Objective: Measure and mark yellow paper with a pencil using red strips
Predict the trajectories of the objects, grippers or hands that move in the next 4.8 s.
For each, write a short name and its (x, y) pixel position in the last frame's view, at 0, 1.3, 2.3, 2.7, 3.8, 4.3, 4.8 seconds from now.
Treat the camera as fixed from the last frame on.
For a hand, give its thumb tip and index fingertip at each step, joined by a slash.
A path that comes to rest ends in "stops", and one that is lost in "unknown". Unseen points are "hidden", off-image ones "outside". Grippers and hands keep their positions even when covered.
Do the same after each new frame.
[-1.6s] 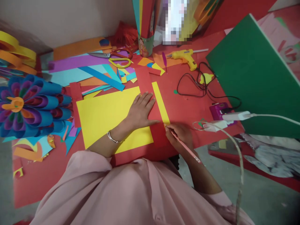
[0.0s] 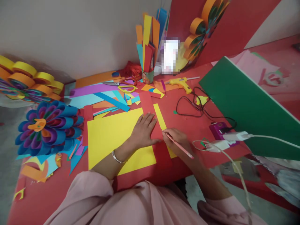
pink pencil: (179, 145) (169, 139) stops
wide red paper strip: (154, 129) (153, 131) (149, 129) (149, 127) (150, 125) (148, 125) (149, 129)
right hand: (165, 134)/(163, 134) (164, 130)/(160, 124) (165, 131)/(160, 126) (164, 131)/(161, 126) stops

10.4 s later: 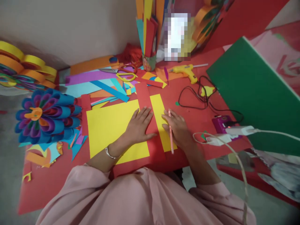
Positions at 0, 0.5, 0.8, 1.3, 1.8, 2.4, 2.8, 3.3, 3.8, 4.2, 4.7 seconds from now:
pink pencil: (171, 132) (167, 107) (166, 108) (164, 108) (162, 111) (159, 110) (159, 111) (160, 112) (167, 135) (169, 119) (165, 114)
right hand: (164, 125)/(161, 117) (155, 99)/(154, 100) (154, 100)/(153, 102) (154, 101)/(152, 102) (154, 102)/(152, 103) (153, 102)/(151, 103) (153, 102)/(151, 103) (153, 103)/(151, 104) (159, 124)/(156, 125) (156, 110)/(155, 109) (154, 105)/(152, 107)

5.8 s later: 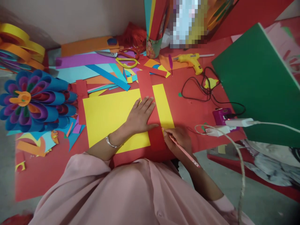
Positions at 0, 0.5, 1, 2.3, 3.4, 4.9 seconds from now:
pink pencil: (182, 148) (171, 119) (182, 155) (188, 167) (165, 104) (165, 110)
wide red paper strip: (151, 111) (151, 110) (151, 111) (151, 113) (151, 112) (144, 112)
left hand: (157, 125)/(155, 103) (156, 124)/(156, 103) (158, 125)/(156, 103) (158, 126)/(156, 103) (157, 125)/(154, 104) (151, 128)/(148, 105)
right hand: (165, 132)/(164, 132) (161, 110)/(158, 110) (167, 137)/(164, 136) (170, 147)/(167, 146) (155, 92)/(152, 89) (160, 102)/(156, 96)

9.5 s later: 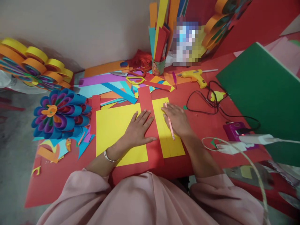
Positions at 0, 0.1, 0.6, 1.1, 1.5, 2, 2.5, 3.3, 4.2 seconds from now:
pink pencil: (170, 122) (170, 122) (170, 122) (169, 120) (170, 119) (169, 121) (181, 119) (168, 111) (168, 109)
right hand: (165, 115)/(160, 109) (165, 115)/(160, 109) (165, 115)/(159, 109) (164, 115)/(159, 108) (165, 115)/(159, 110) (164, 115)/(160, 109) (163, 106)/(160, 102) (155, 103)/(155, 104) (155, 102)/(156, 105)

